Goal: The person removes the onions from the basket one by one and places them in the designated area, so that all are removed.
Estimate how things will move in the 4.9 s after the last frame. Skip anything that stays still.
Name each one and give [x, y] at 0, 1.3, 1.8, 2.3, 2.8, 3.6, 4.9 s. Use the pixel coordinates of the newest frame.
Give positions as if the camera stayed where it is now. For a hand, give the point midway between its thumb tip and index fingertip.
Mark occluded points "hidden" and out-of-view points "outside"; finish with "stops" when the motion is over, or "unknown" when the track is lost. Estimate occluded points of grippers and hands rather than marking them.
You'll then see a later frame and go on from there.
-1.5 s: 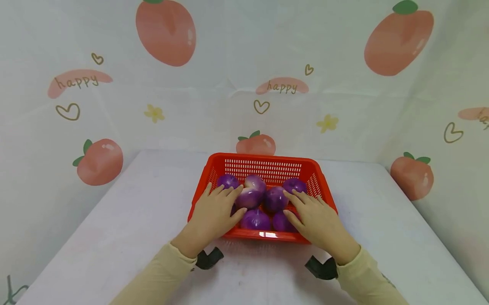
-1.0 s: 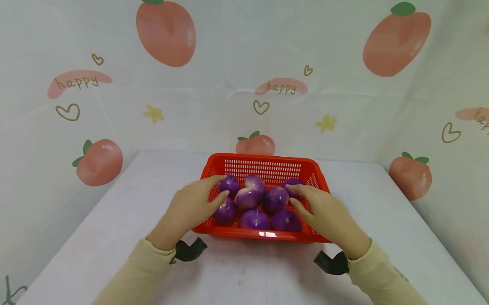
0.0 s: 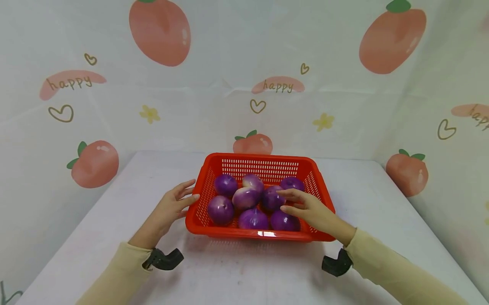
deep purple onion: [284, 221] [283, 221] [283, 219] [289, 201] [333, 161] [343, 159] [335, 175]
right hand: [277, 202] [277, 220] [277, 221] [284, 200] [333, 158] [348, 157] [340, 175]

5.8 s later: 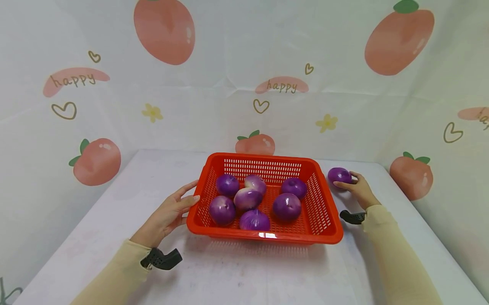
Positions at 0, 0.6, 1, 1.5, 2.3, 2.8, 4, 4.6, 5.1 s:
purple onion with pointed tip: [254, 221] [254, 221] [254, 221] [254, 221] [254, 221] [254, 221] [253, 221] [254, 219] [268, 186]

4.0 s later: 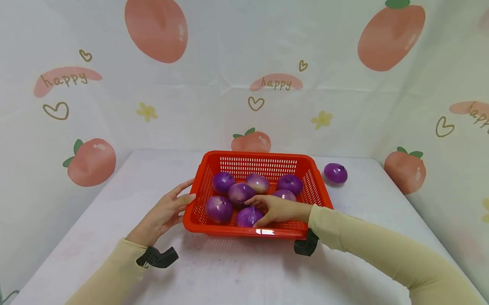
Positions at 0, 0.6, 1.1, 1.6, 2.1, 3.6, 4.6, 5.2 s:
purple onion with pointed tip: [250, 218] [250, 217] [263, 183] [322, 141] [356, 144] [360, 175] hidden hidden
right hand: [247, 217] [246, 218] [261, 182] [323, 139] [358, 142] [363, 172] unknown

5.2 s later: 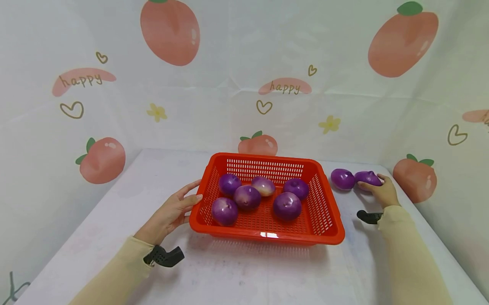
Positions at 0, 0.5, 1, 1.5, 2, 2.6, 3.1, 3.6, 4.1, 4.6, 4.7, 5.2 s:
purple and white onion: [247, 197] [247, 197] [247, 197] [247, 197] [247, 197] [247, 197] [245, 200] [244, 202] [244, 201] [247, 201] [247, 199] [259, 170]

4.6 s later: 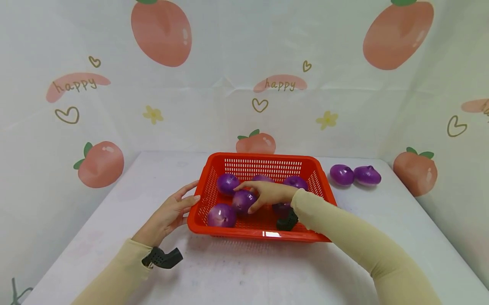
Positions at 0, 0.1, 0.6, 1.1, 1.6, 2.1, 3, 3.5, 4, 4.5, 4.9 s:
purple and white onion: [244, 201] [245, 198] [255, 169] [295, 154] [337, 161] [356, 174] [351, 191] [346, 195] stops
right hand: [238, 203] [238, 199] [253, 169] [290, 153] [332, 159] [354, 170] [349, 189] [346, 194] stops

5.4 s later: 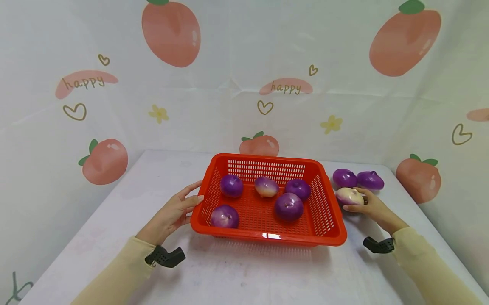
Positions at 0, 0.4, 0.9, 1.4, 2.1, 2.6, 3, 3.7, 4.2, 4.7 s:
round dark purple onion: [289, 207] [289, 207] [289, 207] [289, 207] [289, 207] [289, 207] [289, 207] [289, 210] [289, 208] [295, 181]
right hand: [349, 198] [348, 197] [348, 198] [358, 190] [330, 148] [288, 170] [283, 185] [283, 202] [284, 209] [292, 180]

